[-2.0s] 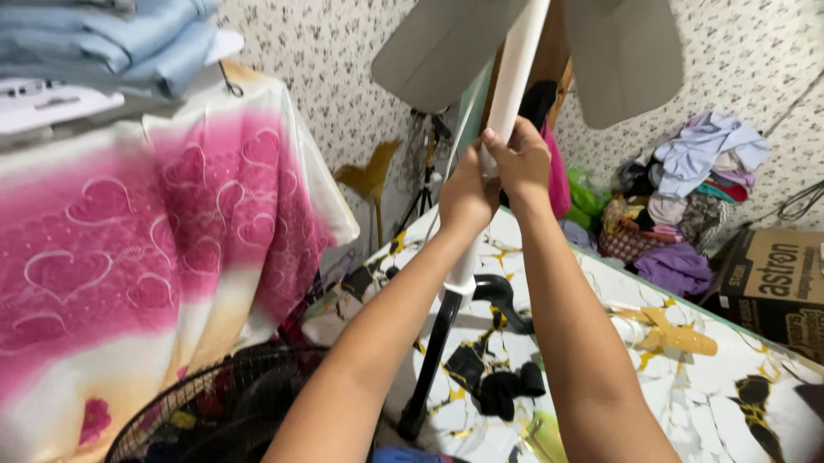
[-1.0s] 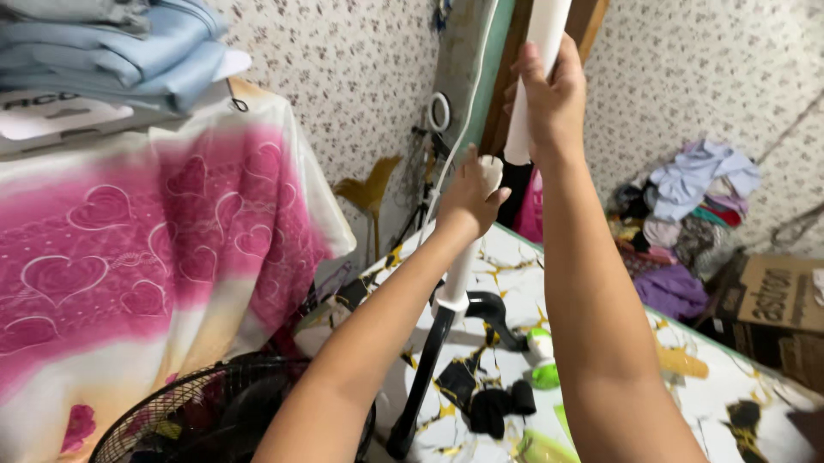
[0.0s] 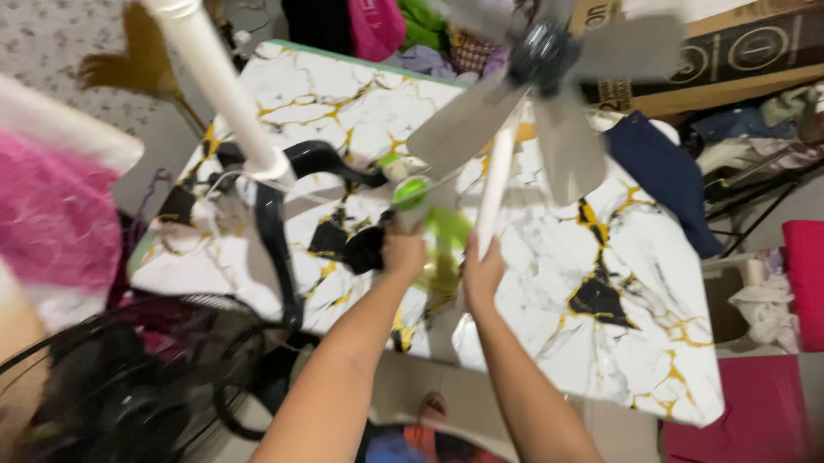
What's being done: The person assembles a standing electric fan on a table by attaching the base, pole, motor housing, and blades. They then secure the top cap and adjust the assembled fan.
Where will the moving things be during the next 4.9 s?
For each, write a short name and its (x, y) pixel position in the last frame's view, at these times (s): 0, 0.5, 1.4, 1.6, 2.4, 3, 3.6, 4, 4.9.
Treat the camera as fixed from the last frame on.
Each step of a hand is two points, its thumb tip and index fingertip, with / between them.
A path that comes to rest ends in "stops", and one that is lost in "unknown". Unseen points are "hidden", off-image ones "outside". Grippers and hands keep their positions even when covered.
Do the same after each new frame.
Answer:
fan head with grey blades and white tube: (521, 109) (481, 167) (479, 194) stops
black plastic locking collar: (389, 224) (405, 243) (151, 19) outside outside outside (165, 7) (162, 11) (181, 20)
left hand: (424, 243)/(419, 221) (406, 254)/(397, 236) (235, 56)/outside outside (214, 65)/outside (214, 59)/outside (207, 58)/outside (209, 61)/(97, 2) (222, 85)/(177, 45)
right hand: (474, 235)/(476, 244) (449, 260)/(452, 270) (216, 44)/outside outside (146, 25)/outside (179, 7)/outside outside outside outside

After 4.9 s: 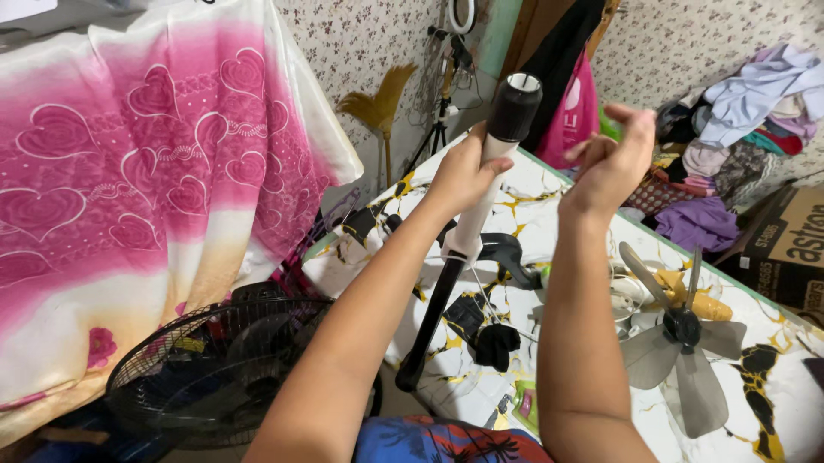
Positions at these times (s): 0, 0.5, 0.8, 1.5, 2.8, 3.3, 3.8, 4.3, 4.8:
black plastic locking collar: (514, 109) (517, 102) (517, 110) (520, 114) (518, 91) (528, 92) (522, 93) (526, 99) (509, 76)
left hand: (512, 159)/(497, 122) (509, 161)/(491, 127) (513, 162)/(497, 129) (514, 166)/(498, 134) (504, 145)/(489, 109) (516, 141)/(498, 109) (507, 143)/(493, 103) (514, 146)/(500, 114) (540, 187)/(512, 144)
right hand: (611, 103)/(602, 89) (491, 110)/(544, 83) (505, 122)/(534, 82) (514, 118)/(538, 79) (494, 104)/(541, 73) (508, 105)/(550, 77) (495, 104)/(543, 83) (500, 109)/(546, 93) (538, 185)/(576, 164)

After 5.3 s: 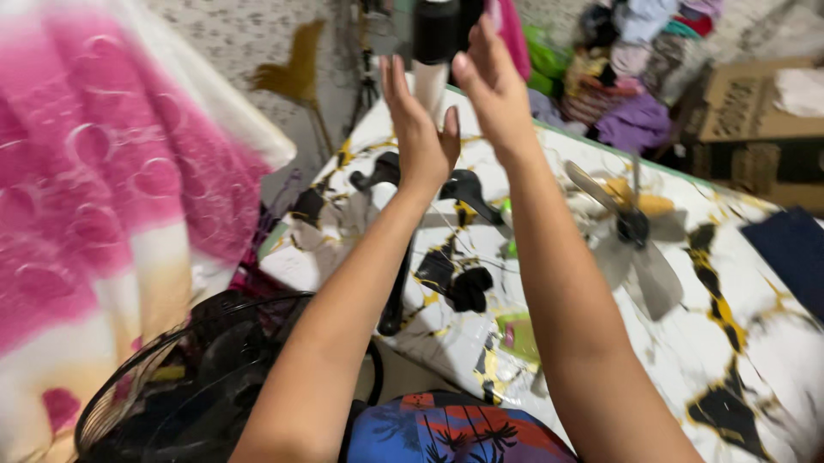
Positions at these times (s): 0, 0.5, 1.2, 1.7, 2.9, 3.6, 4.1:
fan head with grey blades and white tube: (630, 240) (630, 240) (630, 240) (630, 240) (603, 219) (614, 187) outside
black plastic locking collar: (435, 28) (400, 11) (409, 14) (402, 17) (396, 36) stops
left hand: (454, 106)/(402, 60) (405, 90)/(384, 52) (410, 91)/(390, 53) (410, 93)/(388, 59) (554, 296)/(551, 285) (569, 271)/(556, 263) (537, 86)/(525, 38)
right hand: (459, 65)/(481, 21) (376, 35)/outside (388, 33)/outside (386, 47)/outside (551, 306)/(561, 306) (548, 283)/(557, 278) (501, 146)/(542, 88)

